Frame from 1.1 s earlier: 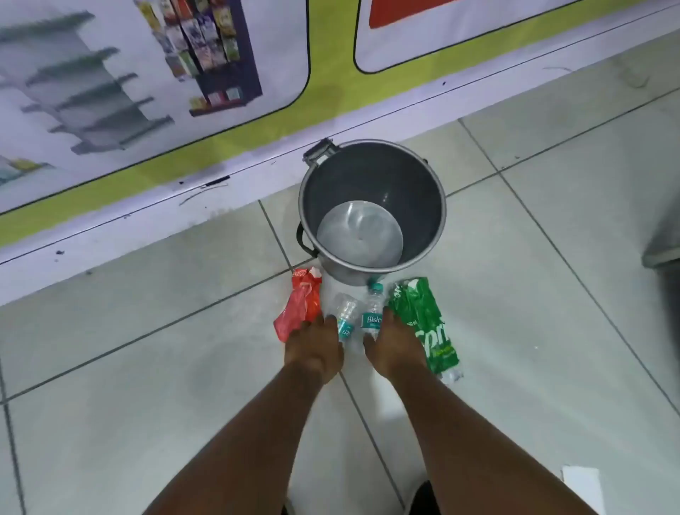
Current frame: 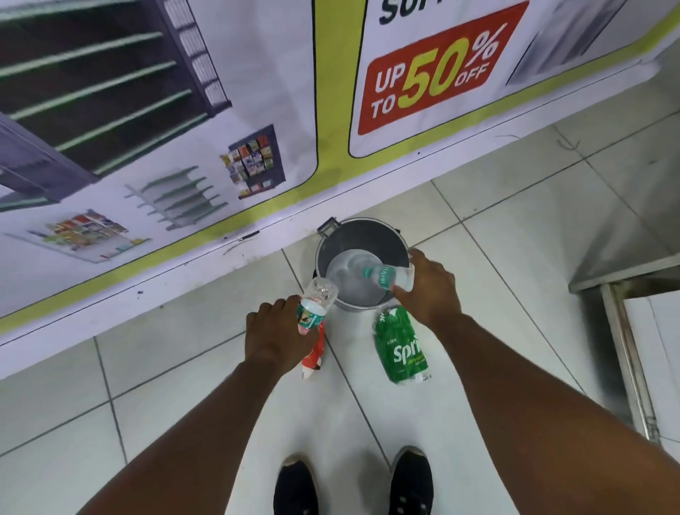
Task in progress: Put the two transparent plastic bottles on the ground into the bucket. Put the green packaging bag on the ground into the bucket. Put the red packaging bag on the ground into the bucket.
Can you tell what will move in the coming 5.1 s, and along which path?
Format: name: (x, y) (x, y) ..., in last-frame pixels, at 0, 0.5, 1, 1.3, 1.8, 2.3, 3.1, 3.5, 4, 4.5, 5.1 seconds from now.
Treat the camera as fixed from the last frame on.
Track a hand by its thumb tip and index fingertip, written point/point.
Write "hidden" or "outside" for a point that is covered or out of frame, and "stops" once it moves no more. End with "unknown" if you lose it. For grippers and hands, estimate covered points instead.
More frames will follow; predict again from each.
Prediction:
clear plastic bottle with teal label: (390, 277) (371, 279) stops
clear plastic bottle with teal label: (316, 305) (327, 297) (362, 252) (346, 280) (346, 280) (346, 280) (346, 280) hidden hidden hidden hidden
green Sprite packaging bag: (399, 344) (399, 344) (399, 344) (399, 344) (392, 342) (408, 363) (373, 237) (354, 276) stops
red packaging bag: (313, 353) (313, 353) (313, 353) (313, 353) (313, 353) (313, 353) (313, 353) (313, 353) (321, 333) (288, 324) (381, 200)
left hand: (317, 326)/(298, 301) (330, 318)/(309, 293) (369, 267)/(332, 237) (328, 309)/(295, 268) (304, 345)/(283, 311) (314, 346)/(299, 312) (305, 315)/(284, 274) (304, 346)/(280, 312) (331, 333)/(306, 326) (291, 322)/(280, 318) (380, 219)/(350, 197)
right hand: (394, 287)/(411, 254) (440, 283)/(458, 245) (465, 285)/(481, 249) (447, 290)/(462, 255) (393, 347)/(410, 325) (409, 360)/(413, 355) (372, 267)/(404, 234) (399, 295)/(424, 259) (452, 313)/(468, 292) (445, 307)/(464, 284) (496, 256)/(521, 223)

